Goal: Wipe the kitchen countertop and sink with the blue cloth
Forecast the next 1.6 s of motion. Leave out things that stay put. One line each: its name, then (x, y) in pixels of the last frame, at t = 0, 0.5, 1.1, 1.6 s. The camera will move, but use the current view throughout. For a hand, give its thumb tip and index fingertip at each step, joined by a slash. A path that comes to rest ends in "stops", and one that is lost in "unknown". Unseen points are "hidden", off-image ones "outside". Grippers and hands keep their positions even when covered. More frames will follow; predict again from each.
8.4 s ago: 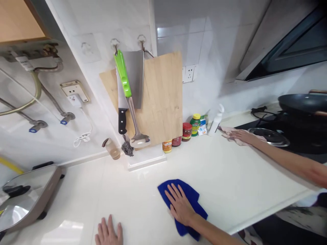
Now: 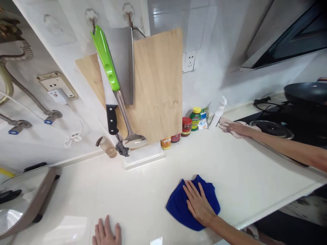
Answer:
blue cloth: (193, 203) (150, 188) (139, 213) (140, 213)
right hand: (189, 200)/(183, 186) (145, 188)/(145, 176) (140, 217)/(136, 204) (179, 227)/(174, 213)

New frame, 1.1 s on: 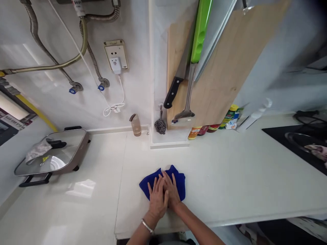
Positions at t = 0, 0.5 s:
left hand: (164, 193)/(163, 180) (178, 193)/(177, 178)
right hand: (162, 187)/(159, 176) (199, 204)/(196, 192)

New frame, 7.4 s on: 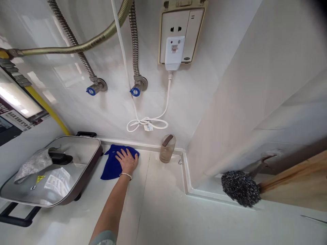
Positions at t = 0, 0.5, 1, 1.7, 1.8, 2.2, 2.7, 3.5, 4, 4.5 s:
blue cloth: (119, 161) (142, 172) (177, 222) outside outside outside outside (236, 224) (137, 210) outside
left hand: (135, 155)/(126, 150) (159, 175)/(156, 163) outside/(202, 221) outside outside outside outside outside/(263, 232) (158, 215)/(155, 198) outside

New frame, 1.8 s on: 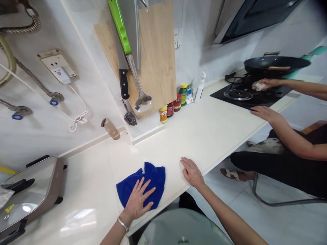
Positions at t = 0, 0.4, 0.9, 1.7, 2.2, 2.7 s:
blue cloth: (143, 186) (139, 189) (167, 165) (157, 143) (108, 174) (123, 197)
left hand: (151, 202)/(156, 188) (151, 204)/(155, 188) (181, 176)/(181, 163) (168, 144)/(166, 137) (121, 167)/(117, 162) (137, 200)/(136, 186)
right hand: (186, 170)/(181, 161) (186, 170)/(181, 162) (192, 167)/(188, 159) (189, 167)/(187, 159) (188, 168)/(187, 161) (189, 169)/(186, 162)

